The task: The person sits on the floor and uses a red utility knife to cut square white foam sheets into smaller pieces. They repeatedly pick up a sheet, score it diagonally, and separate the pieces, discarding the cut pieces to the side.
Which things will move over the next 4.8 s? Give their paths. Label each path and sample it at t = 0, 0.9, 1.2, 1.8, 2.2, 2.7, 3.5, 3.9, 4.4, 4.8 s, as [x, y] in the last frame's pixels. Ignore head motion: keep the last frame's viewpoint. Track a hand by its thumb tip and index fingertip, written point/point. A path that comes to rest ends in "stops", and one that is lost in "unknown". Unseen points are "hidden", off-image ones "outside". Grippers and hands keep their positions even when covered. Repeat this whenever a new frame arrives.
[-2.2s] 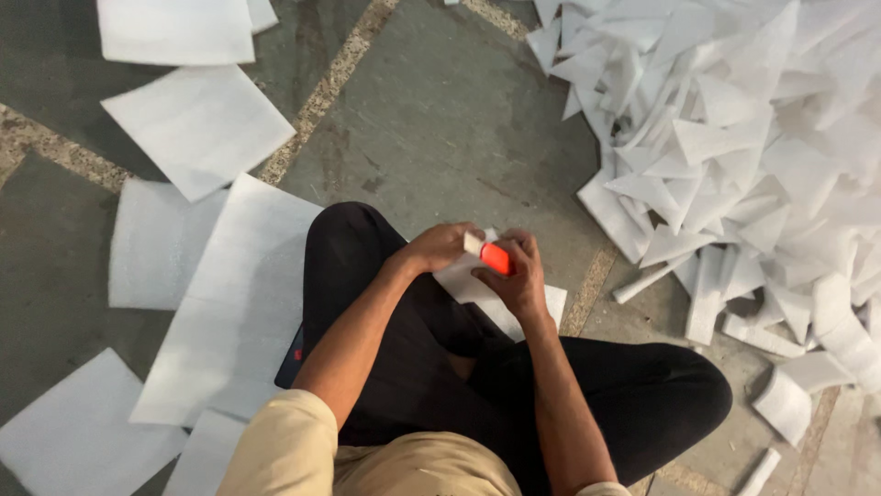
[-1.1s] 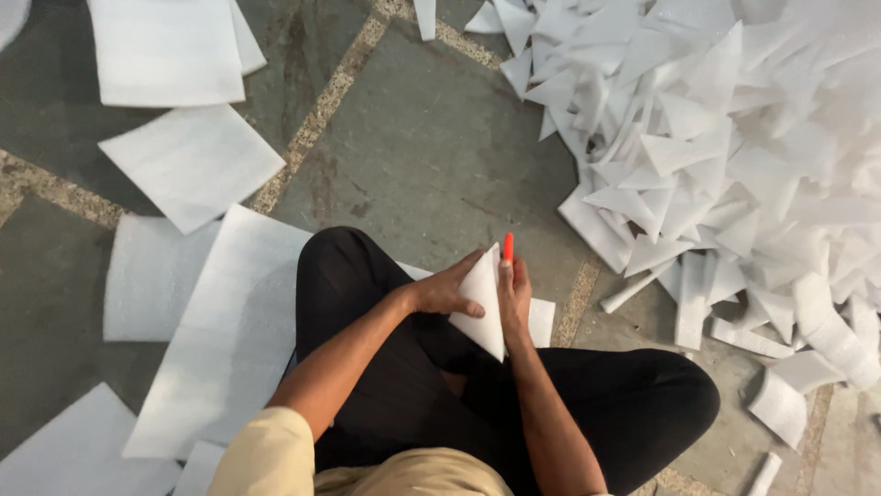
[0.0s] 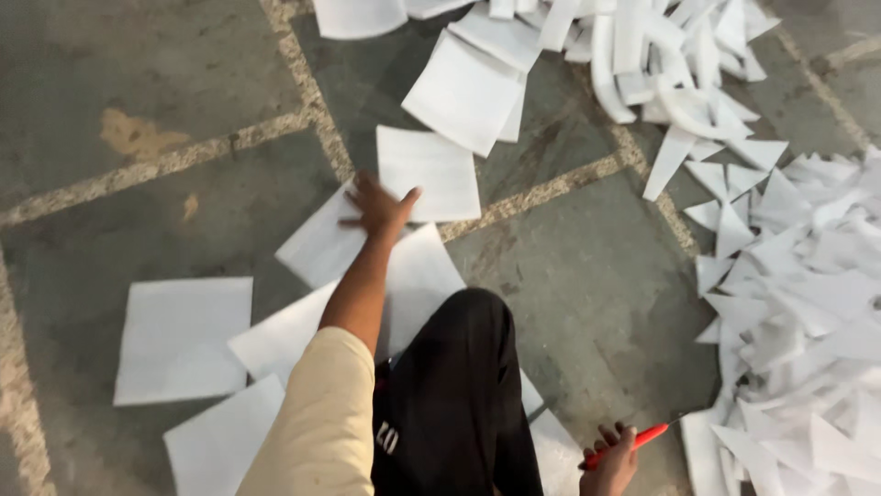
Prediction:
red utility knife: [639, 440] [662, 449] [686, 453] [628, 410] [579, 334] [584, 274] [566, 402] [589, 318] [595, 282] [552, 423]
square white foam sheet: [428, 175] [595, 370] [608, 408] [576, 307] [571, 313] [567, 315] [575, 319] [578, 320] [574, 319] [583, 321]
left hand: [422, 197]/[368, 168] [546, 325]/[552, 297] [605, 355]/[588, 362] [557, 325]/[565, 280] [538, 326]/[559, 293] [545, 314]/[558, 290] [552, 330]/[552, 324] [542, 347]/[566, 298] [543, 343]/[564, 295] [548, 351]/[567, 301]
right hand: [632, 427]/[617, 421] [632, 432]/[637, 428] [661, 444]/[638, 440] [604, 423]/[627, 409] [566, 362]/[588, 338] [579, 295]/[589, 274] [560, 435]/[574, 407] [581, 341]/[596, 321] [592, 301]/[601, 283] [549, 453]/[560, 425]

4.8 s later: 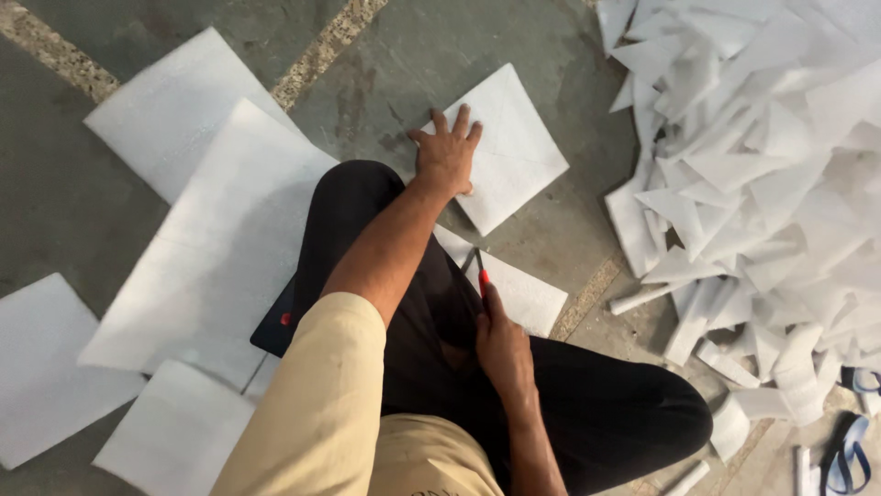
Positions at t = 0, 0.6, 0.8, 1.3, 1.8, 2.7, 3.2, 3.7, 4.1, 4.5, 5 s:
red utility knife: [483, 280] [505, 143] [500, 124] [486, 279] [503, 190] [492, 232] [562, 200] [569, 191] [547, 207] [523, 222] [530, 240]
square white foam sheet: [496, 149] [494, 153] [494, 151] [499, 151] [493, 140] [489, 140] [514, 159] [512, 191] [515, 188] [489, 191] [504, 241]
left hand: [466, 196]/[474, 125] [467, 202]/[474, 126] [465, 198]/[471, 125] [470, 191]/[475, 134] [477, 193]/[479, 130] [472, 188]/[476, 116] [471, 171]/[485, 139] [511, 164]/[495, 125] [512, 175]/[508, 156] [487, 156]/[484, 135] [486, 264]/[497, 222]
right hand: [485, 311]/[492, 278] [501, 177]/[514, 143] [497, 155]/[507, 123] [486, 312]/[494, 278] [496, 225]/[512, 194] [492, 275]/[500, 234] [547, 222]/[549, 215] [540, 196]/[531, 199] [522, 215]/[520, 206] [490, 234]/[504, 230] [491, 265]/[510, 236]

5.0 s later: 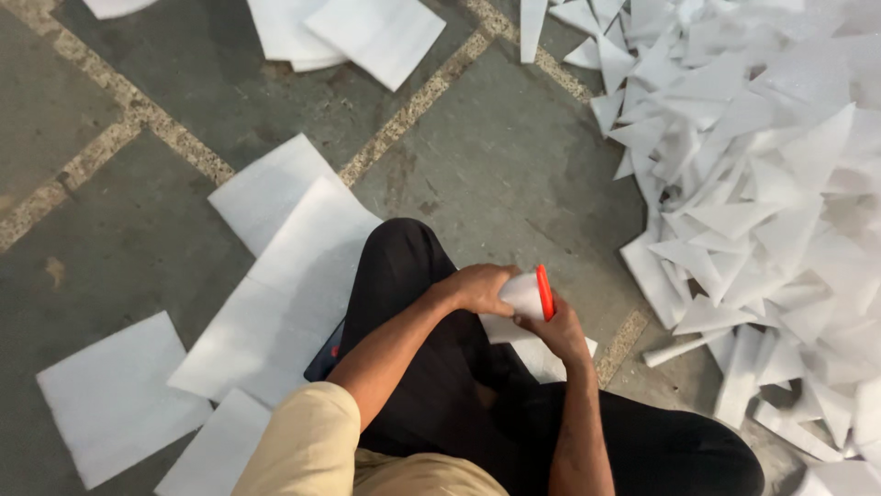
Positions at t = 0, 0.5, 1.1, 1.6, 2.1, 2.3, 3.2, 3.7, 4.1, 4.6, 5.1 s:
red utility knife: [544, 291] [571, 292] [567, 311] [564, 295] [564, 328] [561, 329] [540, 295] [580, 304] [524, 247] [512, 192] [529, 336]
square white foam sheet: [376, 30] [376, 30] [376, 30] [376, 30] [376, 30] [376, 30] [404, 149] [519, 238] [513, 230] [512, 229] [519, 228]
curved square white foam sheet: hidden hidden hidden hidden hidden outside [335, 121] stops
square white foam sheet: [282, 28] [282, 28] [282, 28] [282, 28] [282, 28] [248, 23] [308, 156] stops
square white foam sheet: [315, 65] [315, 65] [315, 65] [315, 65] [315, 65] [270, 71] [388, 131] stops
left hand: [508, 314]/[514, 280] [504, 287]/[506, 260] [689, 263]/[736, 180] [490, 92]/[482, 39] [362, 5]/outside [357, 22]/outside [373, 148]/[364, 102] [497, 249]/[497, 204] [492, 274]/[499, 215] stops
right hand: [512, 314]/[526, 290] [548, 301]/[554, 311] [585, 298]/[557, 298] [554, 302]/[546, 303] [538, 308]/[540, 311] [539, 309]/[540, 312] [530, 313]/[535, 307] [560, 318]/[578, 302] [521, 277]/[533, 246] [513, 214]/[517, 187] [533, 362]/[536, 328]

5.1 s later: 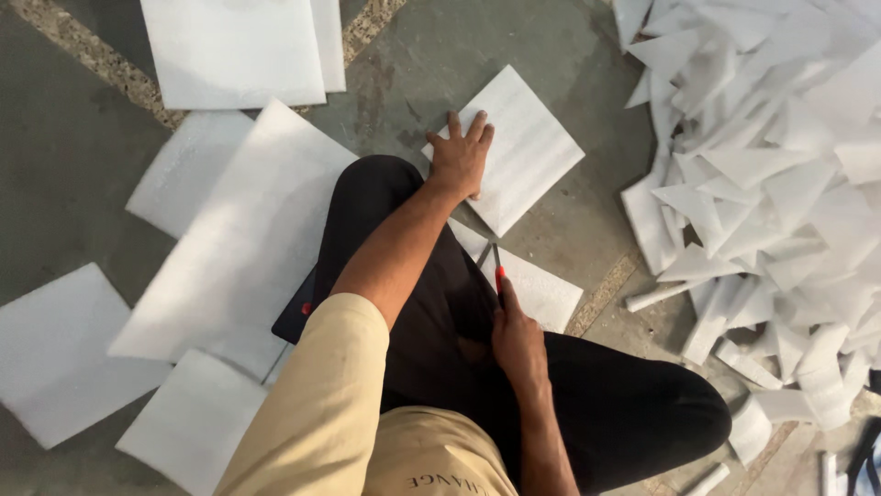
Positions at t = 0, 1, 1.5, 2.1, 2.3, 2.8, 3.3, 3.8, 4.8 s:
red utility knife: [500, 277] [503, 93] [494, 271] [512, 126] [512, 124] [495, 268] [510, 162] [506, 164] [583, 188]
square white foam sheet: [504, 150] [495, 146] [500, 146] [506, 148] [507, 146] [509, 132] [502, 139] [502, 140] [525, 192]
left hand: [473, 199]/[487, 128] [470, 197]/[479, 121] [474, 199]/[482, 126] [479, 192]/[482, 126] [480, 193]/[482, 127] [479, 165]/[480, 145] [479, 185]/[489, 121] [477, 175]/[491, 120] [523, 165]/[510, 132]
right hand: [500, 305]/[508, 268] [501, 123]/[508, 87] [496, 300]/[504, 265] [507, 162]/[518, 127] [508, 158]/[516, 124] [498, 298]/[505, 263] [506, 195]/[520, 162] [502, 193]/[508, 161] [554, 197]/[545, 195]

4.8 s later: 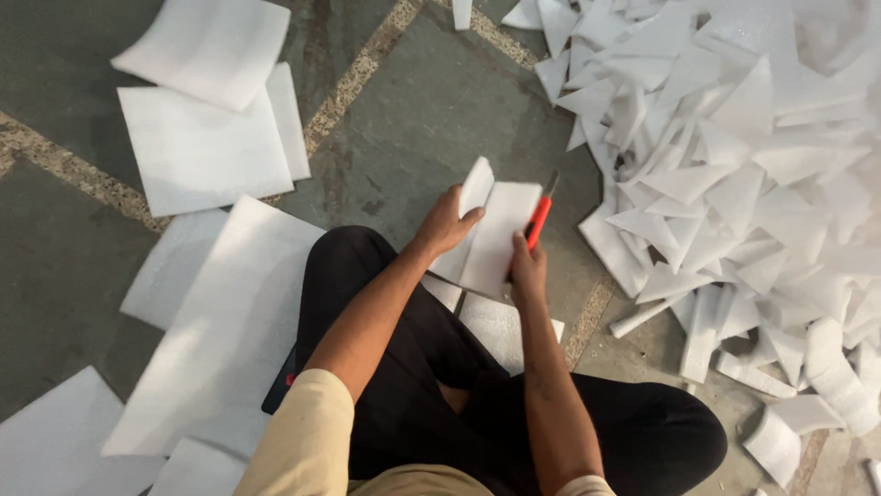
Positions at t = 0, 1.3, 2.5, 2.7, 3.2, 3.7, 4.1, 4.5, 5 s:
red utility knife: [538, 220] [514, 270] [555, 270] [535, 264] [524, 262] [550, 259] [594, 275] [606, 268] [574, 267]
square white foam sheet: [485, 231] [492, 276] hidden hidden hidden hidden hidden hidden hidden
curved square white foam sheet: [204, 47] [204, 47] [204, 47] [204, 47] [177, 12] [448, 150] [537, 241] [543, 309] [474, 156]
left hand: [481, 210]/[464, 186] [481, 296]/[483, 259] [681, 131]/[692, 40] [455, 77]/[433, 13] [245, 96]/[213, 64] [412, 175]/[446, 159] [493, 230]/[475, 181] [535, 251]/[529, 247] [453, 185]/[406, 158]
right hand: [515, 233]/[508, 233] [487, 297]/[499, 273] [562, 265]/[537, 263] [514, 270]/[515, 266] [502, 277]/[504, 271] [548, 258]/[534, 250] [571, 277]/[577, 271] [577, 274]/[568, 274] [547, 278]/[564, 262]

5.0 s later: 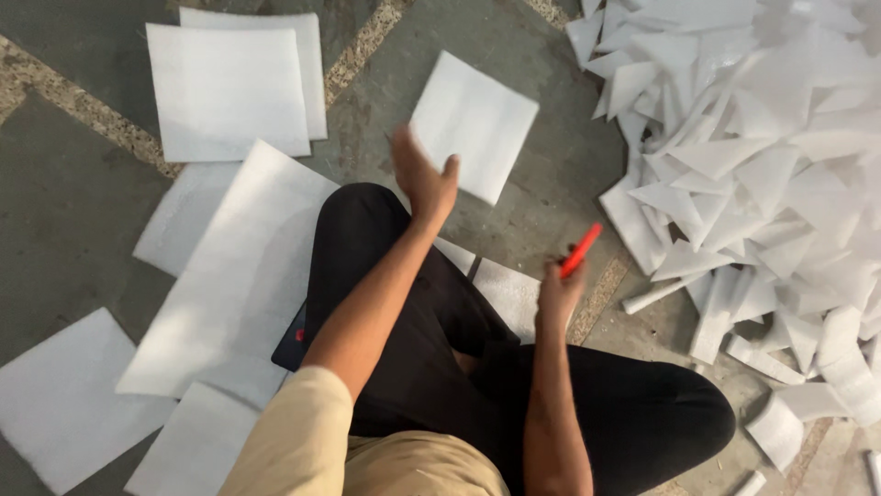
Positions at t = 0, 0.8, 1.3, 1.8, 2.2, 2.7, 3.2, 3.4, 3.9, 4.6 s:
red utility knife: [580, 251] [481, 121] [475, 108] [490, 272] [486, 175] [475, 100] [484, 272] [490, 221] [484, 132] [488, 248]
curved square white foam sheet: [472, 127] [475, 155] [473, 154] [481, 153] [479, 152] [473, 153] [477, 148] stops
left hand: [456, 157]/[407, 126] [453, 171]/[458, 135] [453, 163]/[456, 131] [454, 179]/[458, 151] [456, 194]/[458, 133] [452, 177]/[455, 125] [461, 193]/[457, 134] [468, 194]/[458, 146] [461, 194]/[459, 139] [461, 181]/[458, 164]
right hand: [550, 261]/[570, 244] [481, 158]/[488, 121] [479, 135]/[480, 106] [495, 301]/[499, 267] [485, 207]/[493, 173] [478, 128]/[479, 98] [491, 299]/[494, 267] [492, 254]/[500, 224] [484, 159]/[489, 130] [490, 279]/[498, 247]

